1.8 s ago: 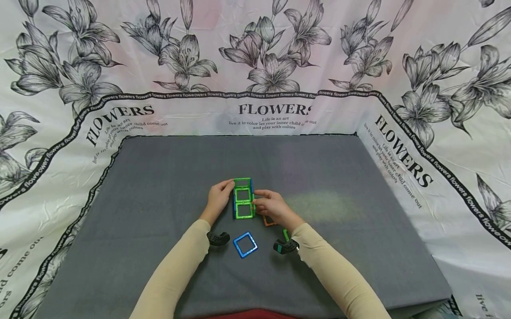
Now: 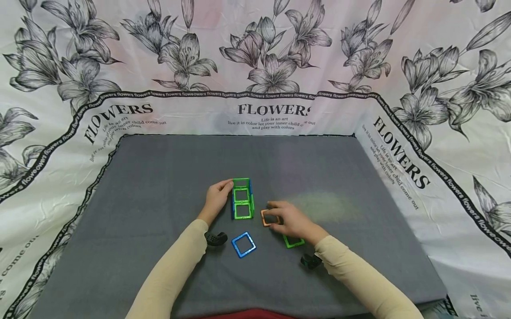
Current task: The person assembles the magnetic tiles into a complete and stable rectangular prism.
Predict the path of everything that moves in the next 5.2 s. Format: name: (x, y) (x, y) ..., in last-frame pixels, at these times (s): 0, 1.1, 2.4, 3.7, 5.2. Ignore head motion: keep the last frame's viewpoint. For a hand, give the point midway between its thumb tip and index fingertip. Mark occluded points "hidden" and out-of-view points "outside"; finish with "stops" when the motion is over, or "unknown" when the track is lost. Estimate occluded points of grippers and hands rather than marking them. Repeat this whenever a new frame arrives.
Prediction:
orange square magnetic tile: (270, 217) (268, 216) (255, 184) (241, 185) (242, 186)
right hand: (271, 218) (267, 221) (255, 190) (241, 189) (243, 186)

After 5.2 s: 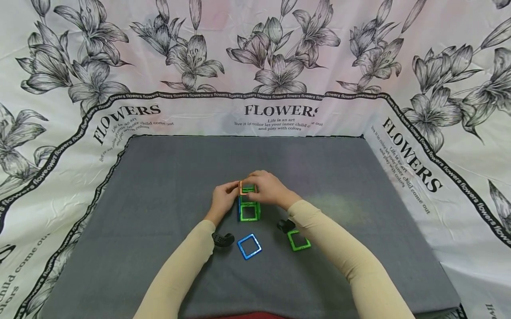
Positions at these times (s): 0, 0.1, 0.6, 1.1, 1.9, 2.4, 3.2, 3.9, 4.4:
green square magnetic tile: (299, 240) (299, 240) (299, 240) (299, 239) (296, 238) (289, 220) (261, 200) (248, 203) (248, 204)
right hand: (249, 189) (253, 187) (282, 194) (295, 230) (295, 241) (287, 224) (260, 205) (247, 207) (247, 208)

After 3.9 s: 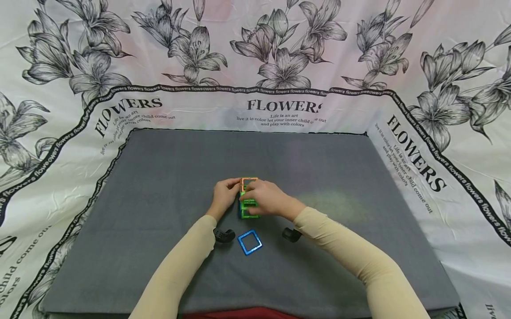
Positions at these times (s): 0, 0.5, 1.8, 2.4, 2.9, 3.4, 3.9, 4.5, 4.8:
orange square magnetic tile: (249, 184) (249, 184) (249, 184) (249, 184) (250, 185) (249, 186) (247, 190) (245, 194) (245, 194)
green square magnetic tile: (250, 199) (250, 200) (250, 200) (250, 201) (251, 201) (251, 202) (261, 201) (264, 194) (264, 193)
left hand: (246, 180) (246, 180) (246, 181) (246, 180) (246, 180) (245, 182) (241, 192) (241, 203) (242, 205)
right hand: (249, 204) (248, 204) (252, 194) (265, 202) (264, 202) (265, 203) (272, 201) (274, 188) (274, 186)

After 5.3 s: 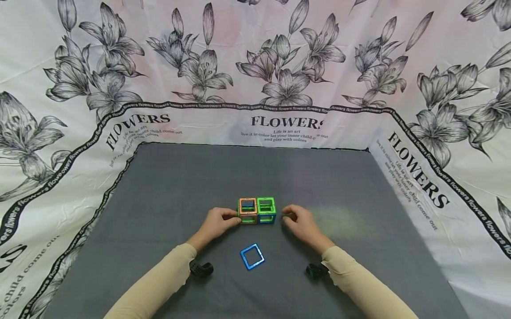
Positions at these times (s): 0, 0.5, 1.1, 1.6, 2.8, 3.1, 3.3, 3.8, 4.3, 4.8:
blue square magnetic tile: (252, 257) (252, 257) (253, 257) (253, 257) (268, 228) (284, 227) (290, 219) (283, 209) (278, 210) (277, 210)
left hand: (245, 217) (245, 217) (245, 217) (244, 217) (245, 217) (245, 217) (245, 216) (242, 216) (239, 197) (244, 201)
right hand: (285, 214) (264, 243) (254, 262) (253, 262) (271, 229) (285, 221) (291, 210) (287, 199) (282, 201) (281, 201)

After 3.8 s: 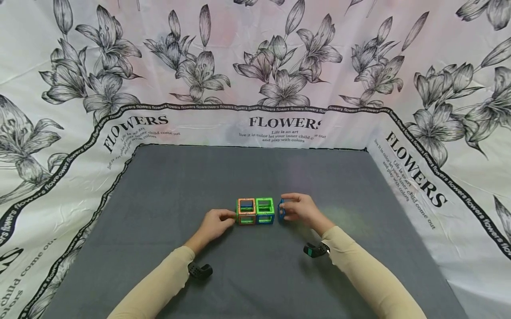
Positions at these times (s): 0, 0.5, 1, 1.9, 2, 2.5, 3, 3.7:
left hand: (241, 217) (237, 197) (243, 202) stops

